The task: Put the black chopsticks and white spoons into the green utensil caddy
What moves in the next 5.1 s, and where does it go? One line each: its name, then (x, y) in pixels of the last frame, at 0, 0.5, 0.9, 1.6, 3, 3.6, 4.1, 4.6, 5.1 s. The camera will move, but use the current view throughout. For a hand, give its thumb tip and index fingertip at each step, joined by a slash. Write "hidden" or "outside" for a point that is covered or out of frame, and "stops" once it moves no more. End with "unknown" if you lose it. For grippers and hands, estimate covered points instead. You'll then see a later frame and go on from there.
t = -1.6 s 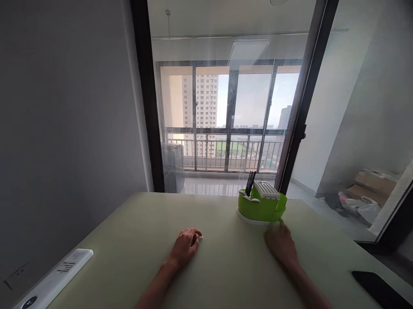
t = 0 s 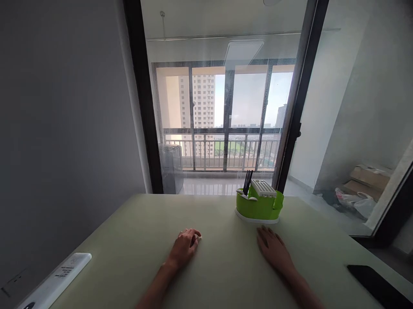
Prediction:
green utensil caddy: (259, 204) (259, 204) (259, 204) (259, 204) (259, 203) (255, 204) (250, 204) (241, 207) (230, 211)
right hand: (260, 238)/(259, 230) (260, 238)/(258, 230) (260, 238)/(258, 230) (259, 238)/(258, 230) (264, 223)/(275, 214) unknown

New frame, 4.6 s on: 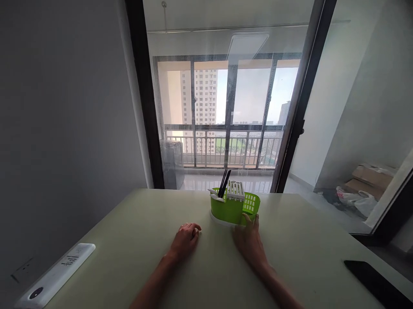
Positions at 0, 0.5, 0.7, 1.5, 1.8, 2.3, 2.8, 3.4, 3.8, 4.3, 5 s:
green utensil caddy: (240, 203) (229, 207) stops
bunch of black chopsticks: (224, 183) (224, 183) (224, 183) (224, 183) (224, 183) (224, 183) (228, 182) (168, 199) (160, 241) (162, 250) (171, 257)
left hand: (197, 232)/(201, 232) (198, 230)/(202, 231) (198, 231)/(202, 231) (198, 226)/(200, 226) (189, 195)/(190, 199) (210, 175)/(209, 176) (225, 173)/(221, 176) (166, 174)/(163, 178) (163, 215)/(158, 220) (157, 227)/(150, 225) (172, 207)/(165, 201)

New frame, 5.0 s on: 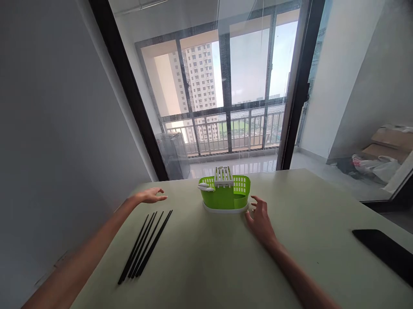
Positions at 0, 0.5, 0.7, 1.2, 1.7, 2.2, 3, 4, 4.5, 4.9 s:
bunch of white spoons: (205, 187) (205, 187) (205, 187) (210, 189) (212, 191) (213, 190) (206, 178) (184, 179) (171, 221) (166, 231)
left hand: (169, 198)/(163, 193) (210, 202)/(209, 178) (216, 199)/(214, 185) (218, 196)/(216, 191) (221, 197)/(217, 193) (221, 197)/(216, 192) (212, 172)/(202, 175) (182, 173)/(181, 176) (181, 210)/(175, 208) (179, 217)/(172, 214)

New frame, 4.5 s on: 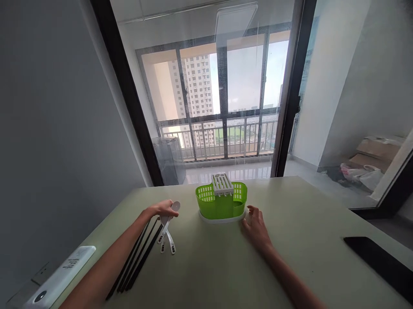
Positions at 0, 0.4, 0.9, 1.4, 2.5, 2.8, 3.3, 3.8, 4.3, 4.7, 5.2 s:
green utensil caddy: (222, 201) (222, 201) (222, 201) (222, 201) (222, 199) (197, 192) (165, 195) (160, 197) stops
bunch of white spoons: (166, 229) (161, 240) (163, 242) stops
left hand: (177, 217)/(171, 215) (175, 225)/(168, 221) (182, 229)/(167, 223) (181, 225)/(170, 220) (232, 191)/(231, 181) (201, 181)/(203, 175) (165, 185)/(166, 179) (210, 208)/(213, 201) (239, 232)/(246, 234) stops
right hand: (244, 219)/(247, 209) (244, 219)/(246, 210) (244, 218)/(245, 212) (243, 218)/(245, 212) (245, 221)/(244, 211) (245, 221)/(244, 211) (245, 221)/(243, 212) (234, 226)/(229, 223) (227, 244)/(221, 240) (226, 245)/(217, 237) (227, 246)/(218, 235)

